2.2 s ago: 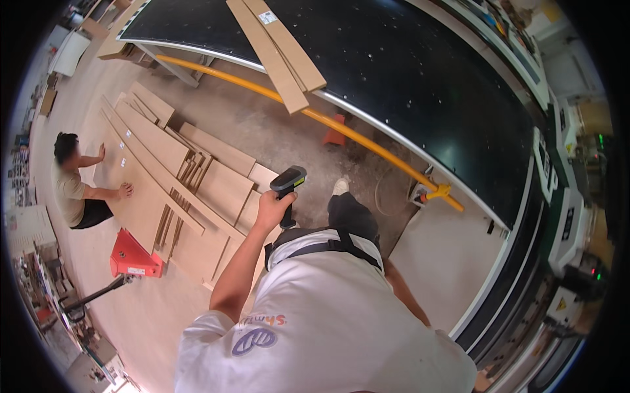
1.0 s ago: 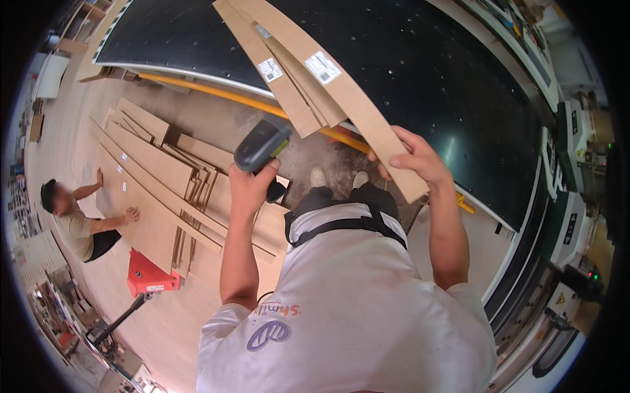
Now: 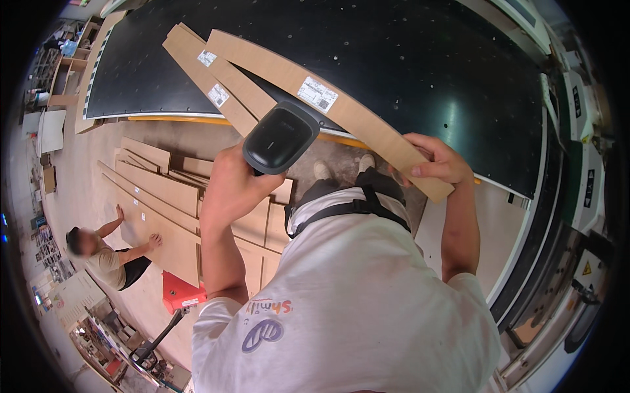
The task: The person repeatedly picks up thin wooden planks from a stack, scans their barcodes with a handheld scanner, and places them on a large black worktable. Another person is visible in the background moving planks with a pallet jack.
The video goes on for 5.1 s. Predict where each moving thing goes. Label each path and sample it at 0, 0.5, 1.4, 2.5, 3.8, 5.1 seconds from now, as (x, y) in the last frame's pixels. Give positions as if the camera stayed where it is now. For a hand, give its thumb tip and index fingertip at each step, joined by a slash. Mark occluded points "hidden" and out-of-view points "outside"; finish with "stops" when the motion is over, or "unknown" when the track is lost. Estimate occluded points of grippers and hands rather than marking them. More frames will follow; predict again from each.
black handheld barcode scanner: (281, 139) (290, 129) (346, 130) (321, 85) stops
short labeled wooden plank: (325, 99) (338, 103) (282, 58) stops
yellow air blow gun: hidden hidden (438, 185) (436, 185) (462, 171) (502, 216)
left hand: (279, 169)/(268, 156) (292, 157)/(285, 149) (350, 147)/(349, 134) (330, 91)/(330, 94) (331, 91)/(332, 91) (326, 91)/(328, 94)
right hand: (415, 174)/(391, 147) (417, 175)/(398, 150) (433, 178)/(436, 176) (443, 188)/(427, 194) (464, 170)/(449, 176) (502, 210)/(490, 207)

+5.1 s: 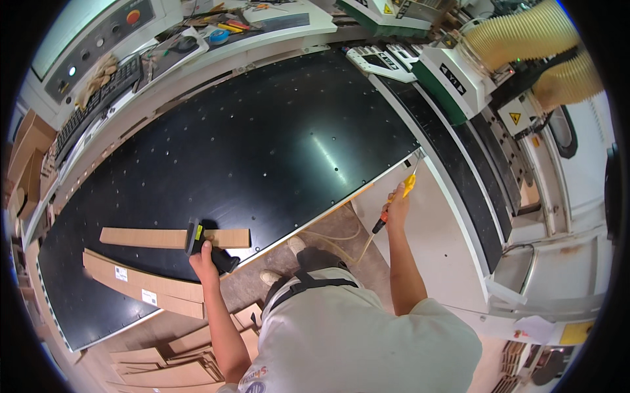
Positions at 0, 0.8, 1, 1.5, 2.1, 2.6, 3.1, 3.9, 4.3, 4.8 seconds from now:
black handheld barcode scanner: (200, 242) (195, 247) (194, 248) (188, 244) (187, 246) (226, 206) (251, 193) (208, 282) (206, 284) (201, 294)
short labeled wooden plank: (169, 239) (169, 239) (169, 239) (169, 239) (169, 239) (169, 239) (217, 175) (247, 73) (280, 61) (300, 54)
wooden plank with drilled holes: hidden hidden (373, 39) (373, 39) (265, 65) (269, 102) (295, 167) stops
yellow air blow gun: (406, 189) (339, 213) (346, 212) hidden hidden hidden hidden hidden hidden hidden
left hand: (207, 241)/(212, 240) (202, 247)/(207, 245) (198, 248)/(203, 248) (192, 240)/(198, 243) (191, 244)/(197, 244) (241, 205)/(238, 206) (267, 197)/(262, 189) (206, 282)/(216, 280) (204, 284)/(216, 282) (202, 294)/(209, 291)
right hand: (403, 183)/(392, 191) (350, 196)/(350, 196) (391, 176)/(395, 174) (331, 106)/(332, 96) (270, 82)/(268, 71) (278, 114)/(275, 102) (283, 163)/(268, 147) (262, 76)/(272, 70) (287, 64)/(306, 54) (312, 58)/(325, 53)

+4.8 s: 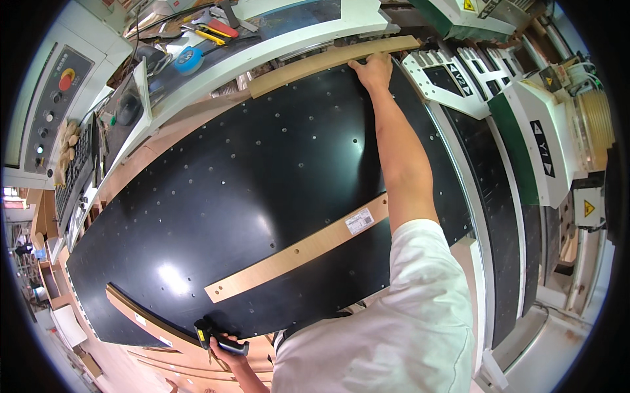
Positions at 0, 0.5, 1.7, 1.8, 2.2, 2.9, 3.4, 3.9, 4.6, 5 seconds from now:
black handheld barcode scanner: (210, 336) (211, 337) outside outside (418, 384) (421, 379) outside outside outside outside
wooden plank with drilled holes: (315, 245) (315, 245) (255, 385) (263, 391) (327, 385) outside outside outside stops
left hand: (210, 337)/(217, 332) (210, 338)/(215, 333) outside outside (415, 385)/(419, 378) (418, 383)/(421, 375) outside/(435, 392) outside outside outside
right hand: (351, 63)/(371, 54) (352, 63)/(371, 60) (311, 377)/(302, 371) (315, 380)/(309, 376) (331, 383)/(322, 379) outside outside outside outside (399, 390)/(400, 386)

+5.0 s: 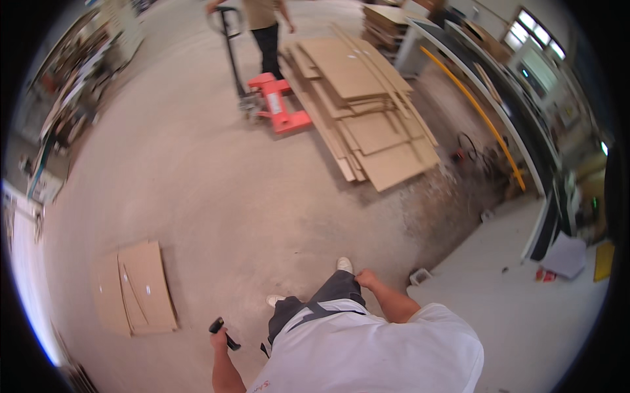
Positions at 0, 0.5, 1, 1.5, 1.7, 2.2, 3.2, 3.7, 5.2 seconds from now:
black handheld barcode scanner: (219, 328) (336, 230) (358, 207) (395, 151) (387, 162) (428, 141) (495, 94) (495, 92) (491, 89)
short labeled wooden plank: (494, 88) (494, 88) (494, 88) (494, 88) (494, 88) (492, 86) (501, 105) stops
short labeled wooden plank: hidden hidden hidden hidden hidden hidden (491, 86) (491, 86) (499, 97)
short labeled wooden plank: hidden hidden hidden (487, 85) (487, 85) (487, 85) (487, 85) (487, 85) (496, 95)
left hand: (227, 328)/(224, 330) (338, 239)/(326, 238) (365, 210)/(353, 210) (401, 155)/(392, 158) (395, 164)/(387, 168) (433, 144)/(426, 146) (495, 94)/(490, 92) stops
right hand: (354, 277)/(358, 278) (414, 275)/(413, 278) (414, 285)/(414, 286) (453, 177)/(453, 179) (467, 158)/(469, 156) (490, 104)/(494, 102) (507, 133)/(509, 127) (506, 128)/(509, 124) (500, 122)/(499, 115)

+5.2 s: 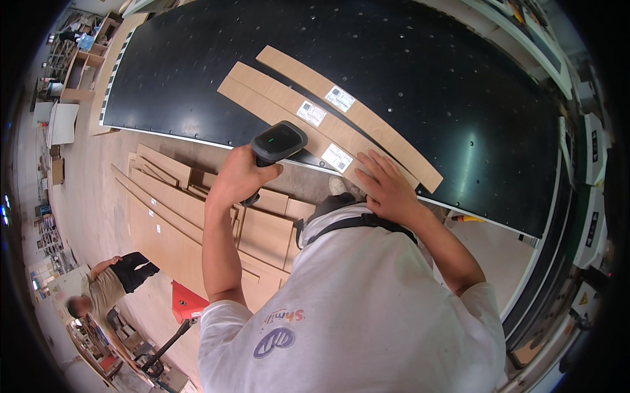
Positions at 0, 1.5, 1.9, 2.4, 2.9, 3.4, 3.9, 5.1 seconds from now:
black handheld barcode scanner: (277, 144) (314, 155) (363, 134) (414, 158) (306, 275) (375, 272) (270, 251) (304, 350)
short labeled wooden plank: (351, 108) (351, 109) (373, 98) (424, 67) (434, 90) stops
short labeled wooden plank: (320, 120) (320, 120) (351, 107) (421, 83) (427, 100) stops
short labeled wooden plank: (305, 136) (297, 131) (334, 119) (417, 97) (420, 113) stops
long narrow wooden plank: (177, 218) (177, 218) (177, 218) (177, 218) (177, 218) (214, 240) (227, 281) (280, 336)
left hand: (276, 168)/(267, 159) (318, 173)/(312, 175) (374, 145)/(371, 145) (420, 172)/(415, 177) (313, 276)/(312, 278) (377, 282)/(377, 274) (280, 255)/(288, 253) (318, 357)/(320, 349)
right hand: (374, 193)/(361, 172) (366, 173)/(380, 138) (395, 157)/(410, 121) (469, 134)/(472, 107) (368, 240)/(359, 227) (269, 236)/(266, 218) (450, 286)/(449, 268) (495, 279)/(497, 274)

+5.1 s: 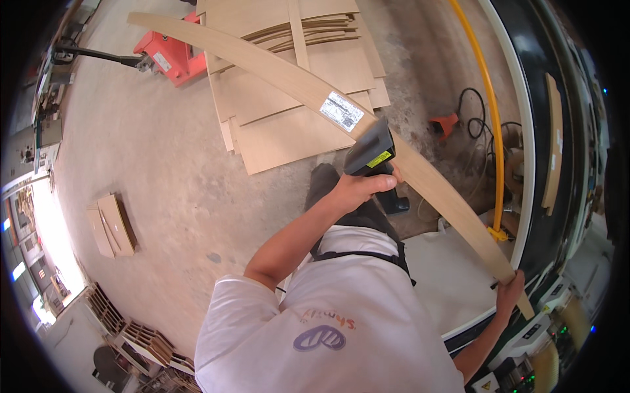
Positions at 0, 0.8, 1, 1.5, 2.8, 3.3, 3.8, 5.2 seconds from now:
black handheld barcode scanner: (373, 157) (343, 185) (295, 154) (303, 145) (421, 53) (523, 62) (533, 49) (489, 29)
long narrow wooden plank: (345, 113) (364, 95) (376, 96) (390, 98) (478, 112) (530, 120) (529, 97) (496, 69)
left hand: (392, 182)/(396, 177) (324, 214)/(336, 182) (286, 185)/(288, 164) (289, 185)/(296, 160) (434, 76)/(424, 58) (534, 81)/(515, 65) (541, 64)/(527, 52) (495, 34)/(486, 26)
right hand: (504, 278)/(514, 271) (455, 239)/(479, 216) (459, 246)/(485, 223) (459, 251)/(487, 228) (487, 245)/(508, 225) (514, 238)/(533, 223) (527, 201)/(539, 194) (591, 160)/(595, 164)

